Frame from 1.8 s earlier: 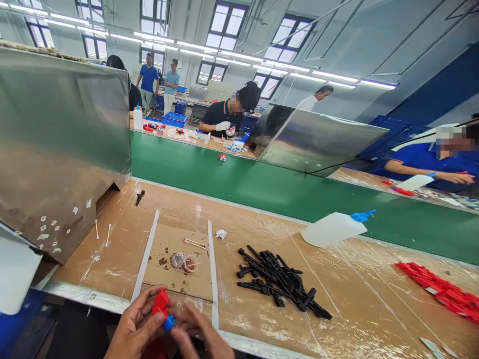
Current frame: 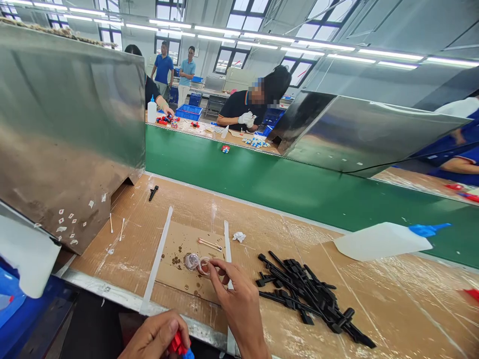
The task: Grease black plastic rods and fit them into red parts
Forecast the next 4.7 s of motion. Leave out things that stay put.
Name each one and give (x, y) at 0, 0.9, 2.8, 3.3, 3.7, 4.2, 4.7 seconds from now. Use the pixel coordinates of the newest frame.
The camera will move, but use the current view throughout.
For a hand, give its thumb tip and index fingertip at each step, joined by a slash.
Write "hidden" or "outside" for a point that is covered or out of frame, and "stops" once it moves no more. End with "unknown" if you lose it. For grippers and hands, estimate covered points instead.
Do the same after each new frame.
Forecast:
red plastic part with blue tip: hidden (183, 305) (133, 257) stops
cotton swab: (204, 264) (212, 267) (212, 261) (212, 266) (213, 270) (209, 266) (205, 263)
right hand: (212, 268)/(209, 265) (220, 271)/(220, 266) (221, 268)/(215, 266) unknown

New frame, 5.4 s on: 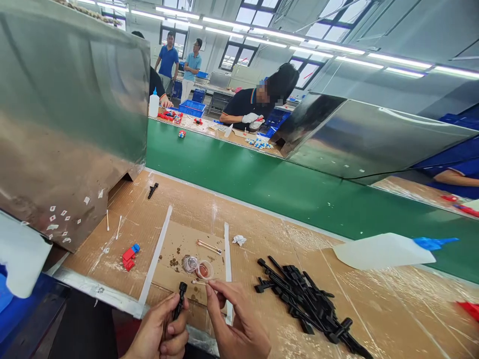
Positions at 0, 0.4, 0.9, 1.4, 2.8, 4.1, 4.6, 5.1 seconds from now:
red plastic part with blue tip: (130, 257) (130, 257) (130, 257) (130, 257) (130, 257) (130, 257) (123, 246) (123, 281)
black plastic rod: (179, 302) (178, 303) (178, 305) (178, 309) (179, 307) hidden (209, 344) (202, 339)
cotton swab: (201, 280) (190, 287) (186, 290) (188, 299) (195, 293) hidden hidden hidden
left hand: (176, 291)/(187, 305) (174, 290)/(185, 306) (176, 294)/(183, 310) (178, 300)/(184, 312) (176, 299)/(182, 313) unknown
right hand: (211, 291)/(209, 284) (201, 293)/(197, 287) (194, 293)/(191, 290) (197, 301)/(191, 295) (205, 296)/(201, 291) unknown

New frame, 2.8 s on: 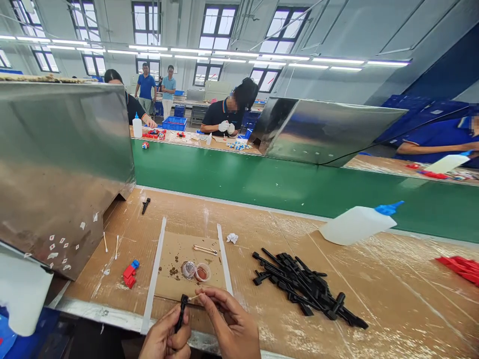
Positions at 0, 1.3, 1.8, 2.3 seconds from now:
red plastic part with blue tip: (130, 273) (130, 273) (123, 266) (125, 297)
black plastic rod: (181, 314) hidden (212, 343) (205, 340)

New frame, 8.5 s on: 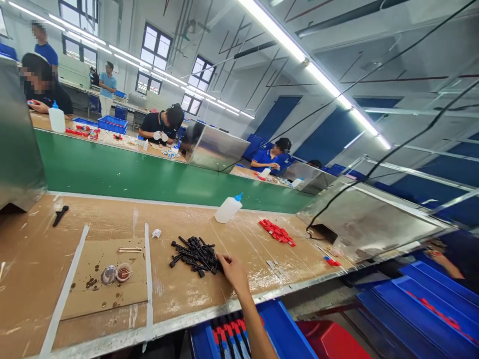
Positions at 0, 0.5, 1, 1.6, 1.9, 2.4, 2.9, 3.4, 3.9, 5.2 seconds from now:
cotton swab: hidden hidden hidden (120, 274) (127, 270) (122, 279) (110, 289) (110, 285) (110, 283) (104, 298)
black plastic rod: (218, 260) (185, 282) (94, 333) (95, 328) (100, 314) (103, 309) (101, 310) (104, 315) (102, 316) (100, 317)
right hand: (219, 250)/(220, 258) (199, 296)/(201, 287) unknown

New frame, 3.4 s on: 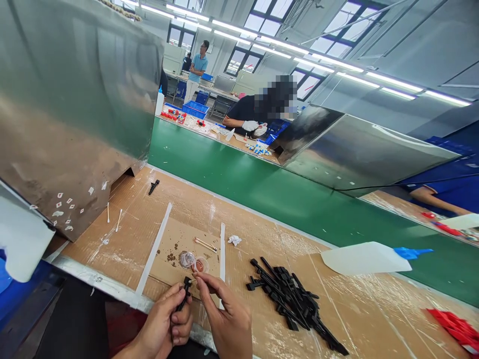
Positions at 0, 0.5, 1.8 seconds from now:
cotton swab: (195, 271) (195, 270) (190, 282)

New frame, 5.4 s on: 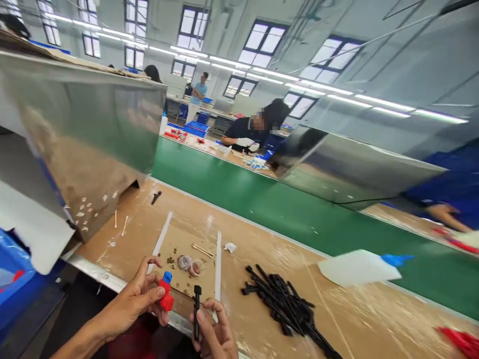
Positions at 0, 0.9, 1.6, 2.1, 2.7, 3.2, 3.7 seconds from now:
black plastic rod: (197, 311) (208, 300) (189, 292) (186, 296) (187, 301) (182, 313) (182, 305)
red plastic part with blue tip: (165, 292) (168, 279) (175, 276) (174, 278) (178, 287) (173, 300) (173, 297)
left hand: (166, 285)/(168, 273) (168, 270)/(164, 288) (177, 271)/(176, 286) (176, 275)/(172, 293) (179, 295)/(185, 286) (175, 318)/(180, 286) (170, 311)/(177, 289)
right hand: (201, 313)/(202, 305) (207, 301)/(203, 291) (190, 301)/(190, 284) (186, 304)/(187, 288) (192, 312)/(186, 290) (171, 324)/(177, 297) (176, 318)/(178, 293)

